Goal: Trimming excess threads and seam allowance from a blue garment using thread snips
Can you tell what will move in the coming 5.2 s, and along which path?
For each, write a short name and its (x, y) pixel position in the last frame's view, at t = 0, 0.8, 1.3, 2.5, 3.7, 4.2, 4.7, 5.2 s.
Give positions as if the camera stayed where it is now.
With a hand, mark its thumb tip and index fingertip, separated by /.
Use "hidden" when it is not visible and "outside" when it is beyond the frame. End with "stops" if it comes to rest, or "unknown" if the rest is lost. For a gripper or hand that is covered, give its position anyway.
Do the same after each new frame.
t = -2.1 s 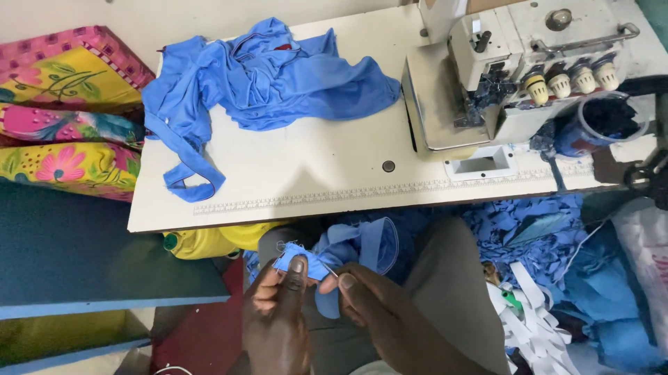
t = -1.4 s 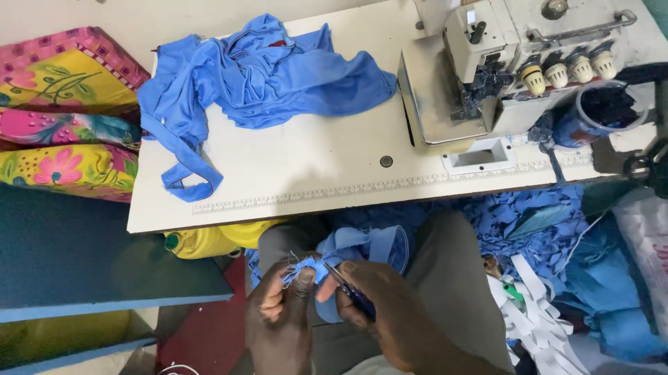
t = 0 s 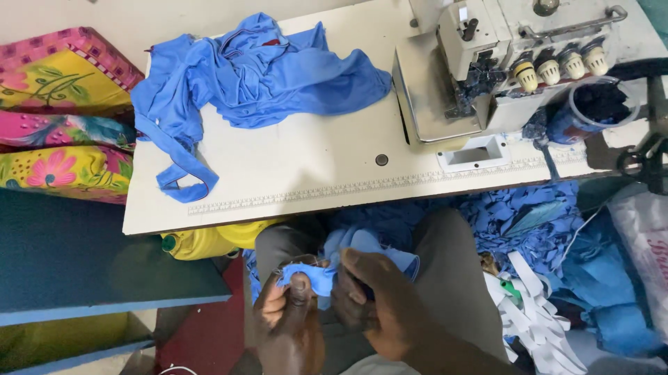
blue garment: (336, 258) (311, 297) (294, 291) (314, 276) (299, 265) (304, 265) (310, 262) (311, 266)
dark-handled thread snips: (361, 283) (338, 274) (330, 288) (348, 268) (331, 309) (334, 306) (342, 306) (355, 297)
left hand: (299, 276)/(315, 265) (286, 270)/(294, 263) (255, 259)/(266, 251) (298, 272)/(310, 267) (278, 287)/(287, 283) (286, 288)/(297, 287) (305, 292)/(312, 282) (310, 290)/(313, 285)
right hand: (346, 253)/(359, 296) (313, 280)/(303, 260) (310, 294)/(317, 289) (321, 278)/(316, 267) (334, 290)/(304, 325) (334, 284)/(312, 329) (339, 269)/(334, 329) (353, 259)/(352, 322)

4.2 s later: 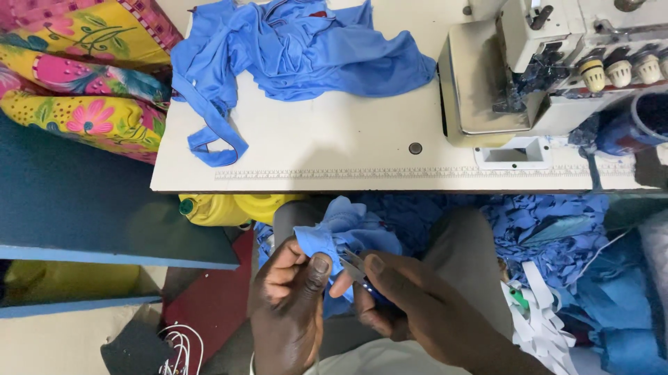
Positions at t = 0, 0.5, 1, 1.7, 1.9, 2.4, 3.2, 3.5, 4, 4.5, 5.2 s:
blue garment: (341, 235) (347, 234) (345, 238) (339, 260) (339, 260) (342, 239) (341, 252) (333, 241) (336, 237) (339, 238) (353, 235)
dark-handled thread snips: (365, 280) (372, 282) (388, 274) (379, 267) (381, 264) (369, 290) (502, 218) (373, 289) (364, 287) (365, 288) (373, 288)
left hand: (323, 256)/(331, 256) (341, 262)/(346, 254) (343, 261)/(345, 258) (325, 252)/(330, 252) (327, 253)/(327, 246) (335, 262)/(336, 253) (320, 268)/(309, 255) (321, 263)/(314, 250) (329, 267)/(324, 252) (335, 267)/(335, 250) (347, 268)/(350, 253)
right hand: (369, 259)/(339, 300) (372, 246)/(361, 303) (389, 237)/(383, 298) (355, 279)/(348, 253) (356, 265)/(347, 251) (375, 266)/(354, 304) (522, 183)/(486, 241) (385, 256)/(343, 295) (367, 249)/(370, 302) (368, 252)/(367, 304) (374, 248)/(373, 315)

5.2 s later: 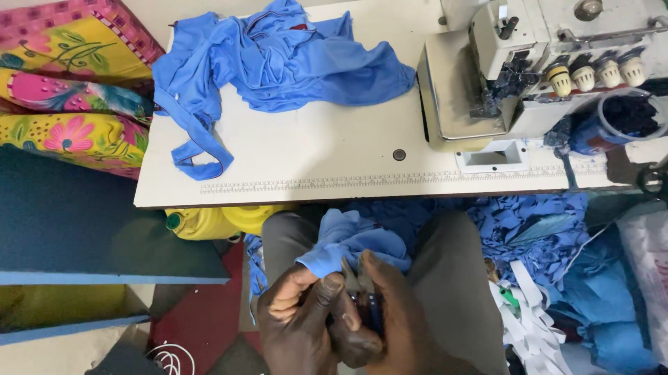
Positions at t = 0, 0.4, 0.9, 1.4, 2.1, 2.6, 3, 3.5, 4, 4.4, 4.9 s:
blue garment: (342, 242) (329, 239) (340, 239) (342, 262) (323, 264) (341, 259) (340, 266) (333, 286) (351, 264) (354, 243) (354, 238)
dark-handled thread snips: (364, 294) (357, 286) (363, 289) (437, 223) (377, 280) (370, 262) (372, 274) (365, 265) (395, 232) (361, 280) (371, 286)
left hand: (337, 275)/(339, 260) (320, 263)/(326, 256) (333, 267)/(332, 233) (308, 267)/(313, 264) (299, 255)/(280, 247) (326, 274)/(339, 242) (323, 260)/(324, 260) (317, 256)/(326, 265) (317, 251)/(326, 261) (315, 257)/(322, 257) (313, 258)/(324, 251)
right hand: (364, 254)/(365, 321) (357, 248)/(348, 303) (366, 257)/(368, 314) (447, 237)/(409, 238) (340, 287)/(336, 259) (352, 252)/(343, 260) (342, 267)/(328, 268) (340, 274)/(346, 285) (373, 229)/(364, 227) (370, 271)/(339, 293) (375, 256)/(359, 285)

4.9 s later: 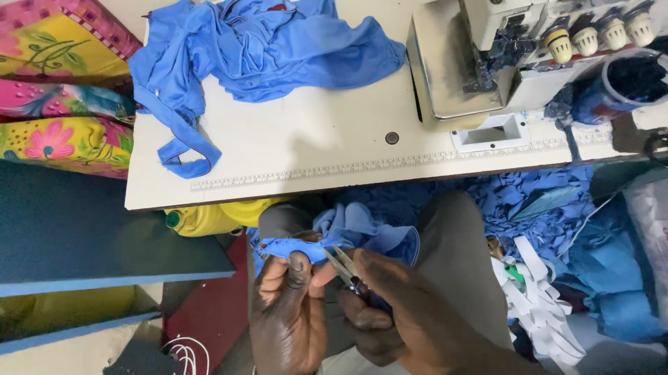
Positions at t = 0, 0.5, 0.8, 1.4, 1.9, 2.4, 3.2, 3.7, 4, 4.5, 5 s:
blue garment: (339, 233) (347, 234) (349, 232) (325, 272) (316, 270) (321, 260) (330, 252) (334, 231) (339, 228) stops
dark-handled thread snips: (357, 284) (361, 283) (365, 272) (361, 258) (358, 262) (361, 242) (369, 230) (342, 260) (352, 269) (368, 264) (371, 268)
left hand: (297, 257)/(309, 249) (302, 260)/(306, 254) (329, 268)/(339, 263) (298, 249)/(312, 264) (284, 240)/(287, 237) (300, 240)/(302, 258) (310, 246)/(319, 256) (310, 246)/(319, 249) (316, 247)/(327, 251) (325, 255)/(330, 247) (334, 257)/(337, 252)
right hand: (359, 253)/(345, 284) (355, 249)/(339, 279) (363, 234)/(343, 290) (334, 257)/(336, 255) (334, 259)/(337, 265) (336, 249)/(336, 252) (375, 243)/(345, 236) (353, 255)/(320, 275) (351, 252)/(362, 293) (343, 258)/(348, 279) (339, 253)/(349, 282)

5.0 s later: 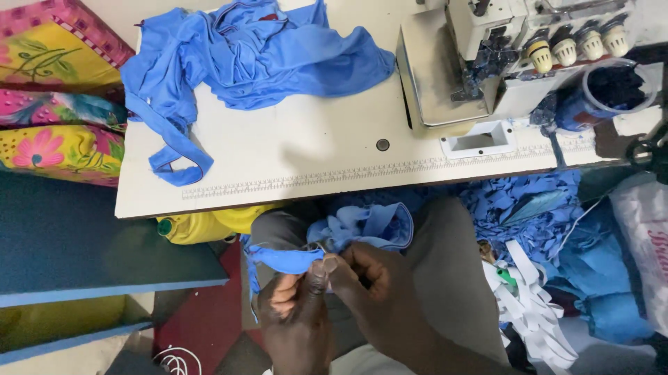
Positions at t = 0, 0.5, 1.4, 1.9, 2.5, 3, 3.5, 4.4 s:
blue garment: (332, 235) (317, 254) (319, 273) (321, 264) (321, 237) (326, 238) (333, 237) (318, 262)
dark-handled thread snips: (360, 275) (358, 252) (350, 254) (365, 237) (342, 280) (344, 280) (360, 274) (354, 251)
left hand: (323, 264)/(327, 259) (295, 256)/(304, 260) (309, 250)/(316, 260) (294, 247)/(305, 253) (293, 255)/(296, 244) (301, 254)/(301, 244) (321, 255)/(324, 252) (309, 255)/(313, 244)
right hand: (328, 260)/(339, 289) (331, 264)/(330, 241) (322, 259)/(328, 265) (345, 238)/(342, 230) (347, 257)/(311, 278) (347, 255)/(312, 278) (339, 269)/(323, 280) (328, 258)/(325, 251)

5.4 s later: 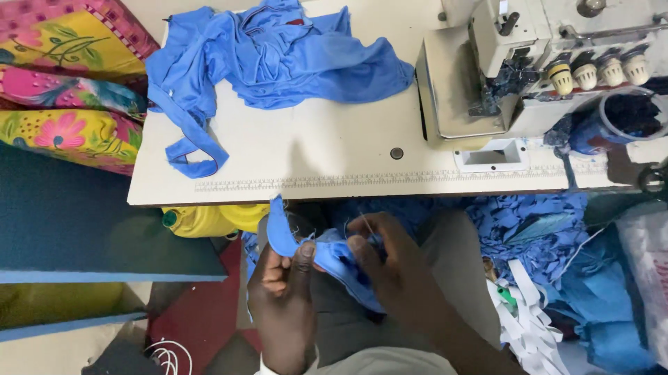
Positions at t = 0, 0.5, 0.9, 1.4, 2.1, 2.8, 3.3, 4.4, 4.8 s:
blue garment: (332, 258) (332, 235) (335, 236) (344, 244) (332, 244) (325, 253) (337, 257) (336, 223) (338, 223)
dark-handled thread snips: (376, 242) (346, 262) (356, 276) (380, 265) (364, 257) (367, 246) (364, 252) (356, 266) (357, 267)
left hand: (307, 245)/(310, 245) (310, 249)/(309, 241) (315, 252)/(312, 244) (316, 296)/(315, 260) (327, 250)/(333, 249) (299, 233)/(303, 231) (326, 243)/(329, 240) (318, 242)/(321, 233) (318, 243)/(319, 234)
right hand: (356, 241)/(350, 231) (357, 258)/(324, 275) (358, 250)/(330, 273) (370, 230)/(373, 272) (340, 252)/(337, 251) (340, 259)/(338, 246) (341, 247)/(340, 243) (357, 243)/(352, 287) (360, 244)/(332, 256)

